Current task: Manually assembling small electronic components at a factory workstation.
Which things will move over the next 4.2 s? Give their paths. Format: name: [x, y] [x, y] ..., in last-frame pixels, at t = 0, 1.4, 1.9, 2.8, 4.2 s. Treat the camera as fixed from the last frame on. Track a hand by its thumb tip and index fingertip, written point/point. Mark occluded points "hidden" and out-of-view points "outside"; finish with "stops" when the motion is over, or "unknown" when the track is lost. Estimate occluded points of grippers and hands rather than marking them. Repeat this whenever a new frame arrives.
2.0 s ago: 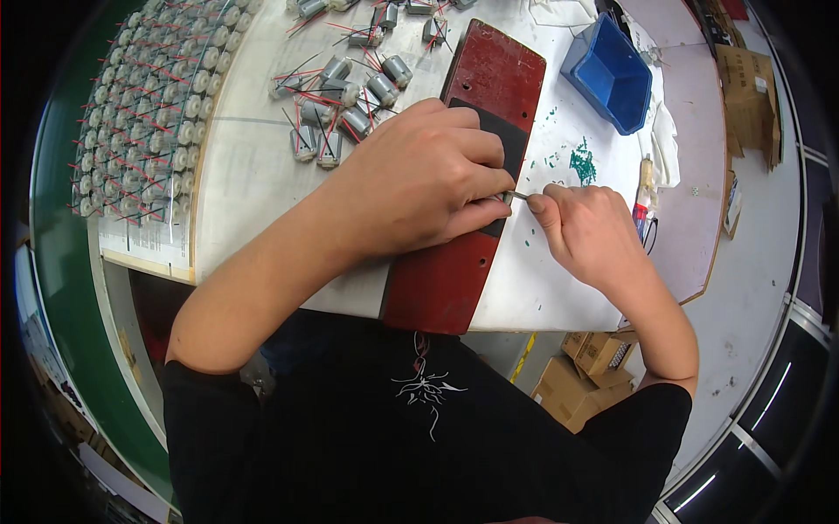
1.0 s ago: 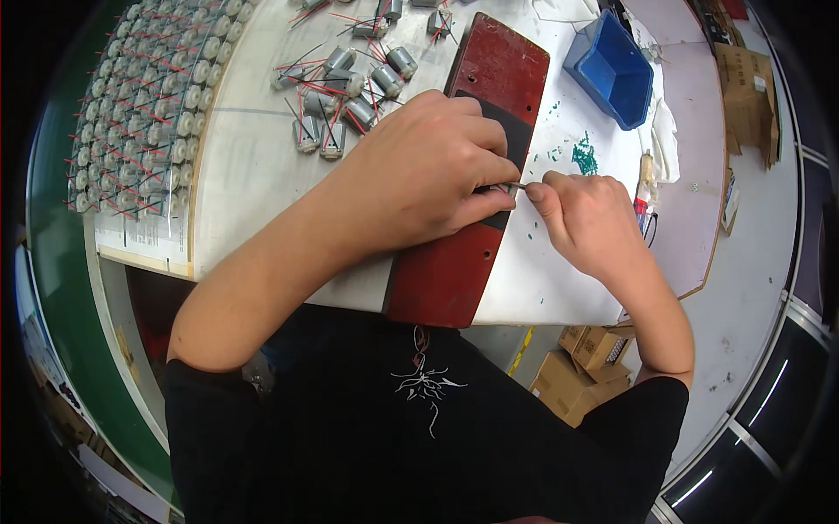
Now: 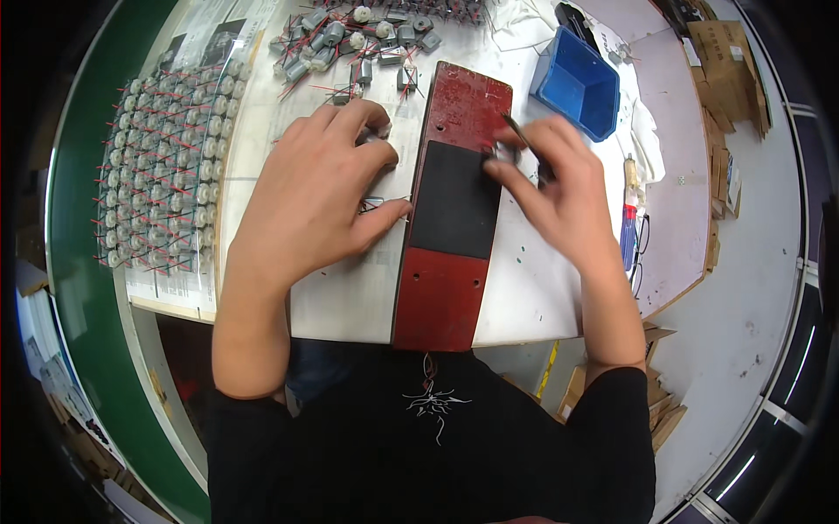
flat screwdriver: [528, 144] [560, 162] [557, 162] [608, 160] [531, 167]
small silver motor with wires: [490, 156] [479, 113] stops
left hand: [382, 194]/[380, 167] [456, 224]/[475, 179] [450, 216]/[479, 188] [476, 223]/[487, 193] [462, 199]/[456, 196]
right hand: [496, 170]/[503, 138] [549, 186]/[556, 174] [545, 186]/[551, 177] [551, 174]/[549, 169] [497, 198]/[497, 190]

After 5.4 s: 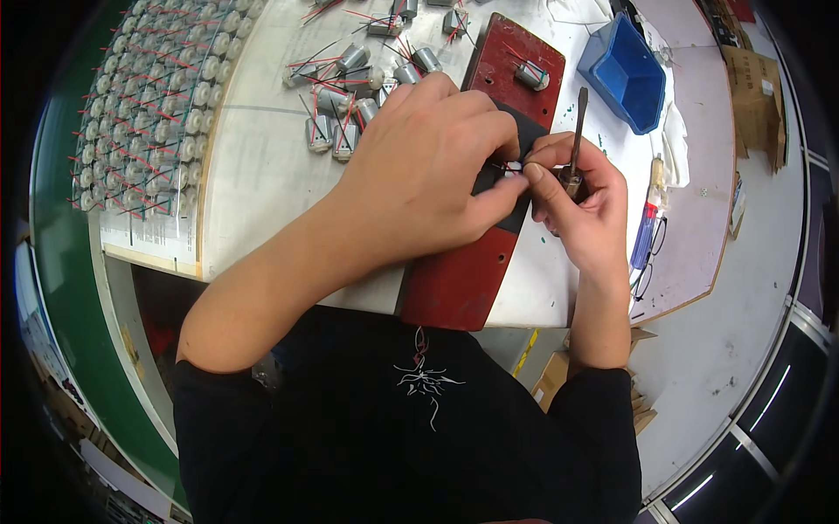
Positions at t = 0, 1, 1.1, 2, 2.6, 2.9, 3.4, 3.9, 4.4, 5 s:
flat screwdriver: [577, 147] [579, 152] [577, 152] [581, 150] [534, 173] [530, 168] [525, 164] [522, 170] [551, 157] [561, 111]
small silver motor with wires: [513, 169] [515, 173] [514, 173] [513, 173] [520, 177] [519, 175] [515, 173] [518, 178] [515, 175] [526, 96]
left hand: [502, 174]/[501, 155] [506, 187]/[513, 149] [506, 188]/[513, 150] [508, 185]/[522, 155] [513, 181]/[519, 160] [531, 177]/[525, 158] [515, 179]/[520, 159] [514, 182]/[519, 160] [506, 176]/[522, 148] [434, 92]/[464, 56]
right hand: [525, 171]/[530, 165] [529, 175]/[539, 168] [529, 176]/[538, 169] [537, 164]/[544, 167] [544, 173]/[568, 194] [537, 168]/[559, 190] [536, 169]/[549, 190] [537, 177]/[545, 197] [556, 172]/[559, 182] [536, 114]/[553, 93]

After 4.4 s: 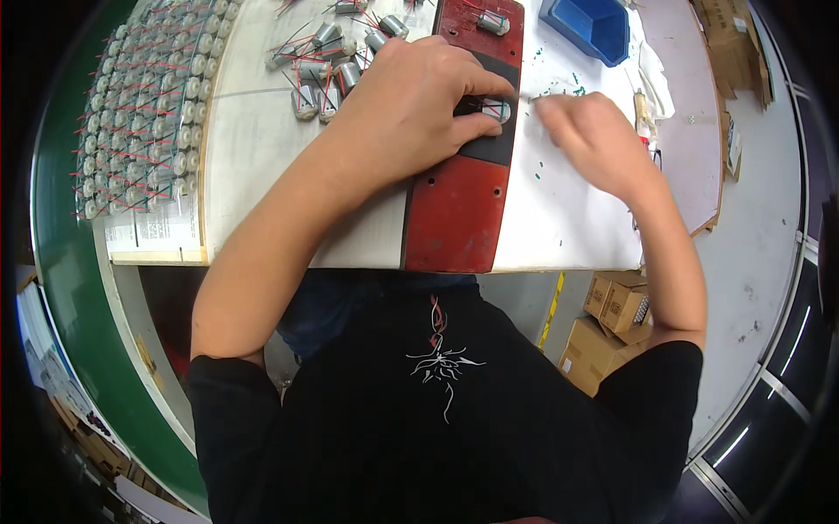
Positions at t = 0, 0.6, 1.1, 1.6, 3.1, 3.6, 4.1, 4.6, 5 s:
flat screwdriver: [531, 98] [529, 49] [603, 92] [564, 67] [573, 74] [602, 66] [610, 94] [609, 109] [621, 110]
small silver motor with wires: [496, 111] [492, 40] stops
small silver motor with wires: [393, 28] [393, 28] [391, 42] [489, 90] [489, 103] [490, 105] [501, 100] [515, 94] [513, 100]
left hand: [488, 117]/[499, 88] [405, 49]/[426, 13] [383, 50]/[390, 21] [469, 84]/[484, 61] [479, 121]/[489, 90] [482, 122]/[493, 88] [508, 118]/[510, 99] [507, 121]/[516, 104] [502, 120]/[517, 89]
right hand: [537, 109]/[545, 123] [506, 56]/[518, 35] [573, 98]/[578, 97] [567, 89]/[572, 88] [575, 99]/[578, 90] [584, 79]/[583, 71] [543, 100]/[534, 78] [536, 122]/[535, 100] [551, 105]/[546, 85]

